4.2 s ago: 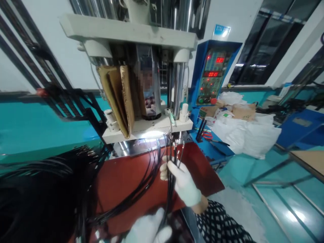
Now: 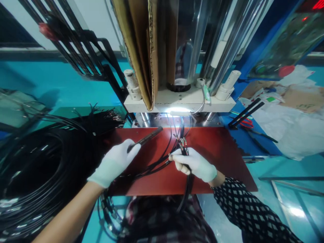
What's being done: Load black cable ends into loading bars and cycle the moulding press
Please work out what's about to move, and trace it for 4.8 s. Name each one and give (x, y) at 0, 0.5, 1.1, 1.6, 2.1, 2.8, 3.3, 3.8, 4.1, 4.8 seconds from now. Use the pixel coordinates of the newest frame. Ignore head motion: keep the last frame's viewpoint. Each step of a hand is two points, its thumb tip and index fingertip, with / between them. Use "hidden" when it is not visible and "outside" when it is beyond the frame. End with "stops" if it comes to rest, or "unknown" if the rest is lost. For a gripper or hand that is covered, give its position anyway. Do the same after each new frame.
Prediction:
bundle of black cables with metal plugs: (189, 184) (184, 187) (181, 192) (184, 186) (185, 186) (183, 188) (183, 185) stops
dark metal loading bar: (142, 142) (167, 148) (170, 141) (168, 144) (167, 142) (168, 144) (165, 141) (165, 141) (165, 143) (168, 148)
left hand: (139, 145)/(135, 151) (168, 141)/(171, 155) (169, 144)/(168, 153) (166, 145)/(166, 157) (165, 144)/(167, 154) (167, 146)/(165, 155) (163, 143)/(163, 153) (164, 143)/(164, 153) (164, 143)/(165, 154) (167, 148)/(165, 158)
right hand: (171, 155)/(172, 162) (166, 160)/(167, 166) (167, 163)/(168, 169) (174, 157)/(174, 159) (171, 158)/(170, 165) (166, 159)/(169, 164) (177, 146)/(176, 147) (167, 154)/(167, 150) (167, 154)/(168, 158) (180, 166)/(182, 158)

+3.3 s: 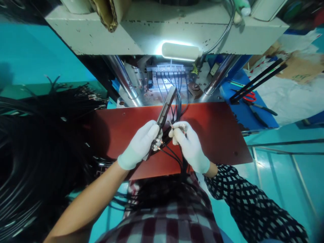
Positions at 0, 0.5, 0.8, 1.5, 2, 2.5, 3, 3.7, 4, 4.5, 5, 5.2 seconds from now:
dark metal loading bar: (160, 123) (160, 123) (161, 124) (164, 130) (166, 132) (166, 132) (166, 131) (165, 131) (165, 131) (165, 131) (168, 132) (163, 130)
left hand: (158, 125)/(159, 136) (159, 125)/(160, 137) (159, 126)/(161, 138) (163, 131)/(161, 142) (164, 132)/(162, 144) (164, 133)/(162, 143) (164, 132)/(162, 143) (164, 133)/(163, 143) (163, 133)/(164, 141) (163, 133)/(166, 141) (168, 137)/(161, 144) (162, 133)/(159, 143)
right hand: (175, 128)/(173, 128) (163, 138)/(163, 133) (164, 138)/(165, 142) (180, 150)/(181, 140) (173, 144)/(175, 142) (167, 141)/(169, 141) (167, 141)/(170, 138) (168, 139)/(171, 145) (167, 138)/(171, 143) (168, 137)/(172, 143) (169, 139)/(168, 137) (176, 134)/(176, 140)

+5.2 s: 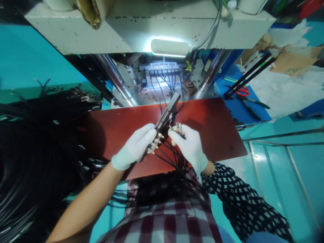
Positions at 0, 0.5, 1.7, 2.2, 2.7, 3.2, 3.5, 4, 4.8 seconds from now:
bundle of black cables with metal plugs: (179, 164) (182, 165) (181, 161) (183, 162) (182, 161) (181, 162) (181, 162) (160, 169) (174, 158)
dark metal loading bar: (158, 128) (163, 132) (161, 131) (161, 132) (160, 134) (163, 135) (160, 134) (136, 120) (156, 133)
left hand: (157, 130)/(154, 141) (163, 137)/(157, 145) (160, 135)/(158, 143) (161, 136)/(157, 144) (159, 137)/(156, 146) (164, 141)/(159, 147) (160, 138)/(155, 147) (136, 128)/(143, 134) (158, 135)/(153, 143)
right hand: (171, 131)/(172, 137) (169, 133)/(174, 147) (172, 128)/(177, 137) (177, 130)/(179, 126) (176, 126)/(178, 138) (180, 129)/(179, 136) (212, 135)/(210, 129) (215, 114)/(205, 114) (179, 121)/(183, 134)

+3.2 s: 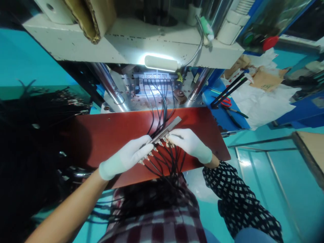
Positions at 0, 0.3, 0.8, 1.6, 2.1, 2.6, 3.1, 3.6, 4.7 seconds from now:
bundle of black cables with metal plugs: (170, 167) (169, 167) (148, 175) (163, 163) (162, 162) (159, 169) (158, 169) (158, 164) (161, 162)
dark metal loading bar: (153, 140) (150, 139) (127, 125) (146, 139) (147, 138) (146, 139) stops
left hand: (154, 146)/(149, 153) (150, 144)/(144, 153) (126, 133)/(133, 139) (148, 141)/(143, 149) (149, 141)/(143, 148) (149, 140)/(142, 149) stops
right hand: (169, 135)/(168, 142) (199, 141)/(197, 135) (201, 122)/(193, 121) (168, 128)/(172, 139) (169, 127)/(170, 137) (159, 140)/(159, 140) (162, 137)/(164, 136) (163, 135)/(164, 137) (169, 129)/(169, 132)

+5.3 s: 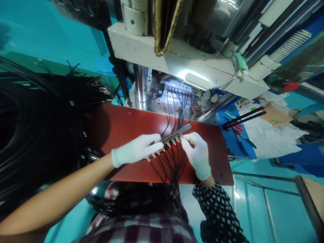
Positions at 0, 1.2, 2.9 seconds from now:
bundle of black cables with metal plugs: (171, 167) (150, 175) (232, 191)
dark metal loading bar: (161, 142) (147, 141) (241, 163)
bundle of black cables with moulded ends: (178, 118) (178, 118) (172, 129)
left hand: (164, 144)/(154, 150) (163, 143)/(153, 149) (178, 106)/(179, 117)
right hand: (184, 139)/(181, 141) (165, 147)/(164, 151) (214, 154)/(209, 152)

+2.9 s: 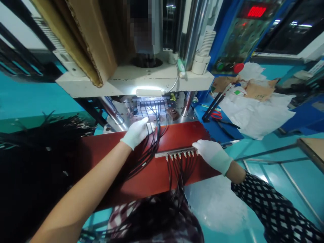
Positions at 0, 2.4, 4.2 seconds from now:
bundle of black cables with metal plugs: (181, 179) (136, 196) (175, 174)
dark metal loading bar: (180, 151) (134, 168) (166, 149)
bundle of black cables with moulded ends: (153, 138) (55, 170) (123, 144)
dark metal loading bar: (151, 103) (149, 125) (151, 131)
left hand: (149, 116)/(154, 126) (99, 144)/(124, 163) (168, 151)/(166, 152)
right hand: (199, 148)/(195, 148) (148, 128)/(155, 127) unknown

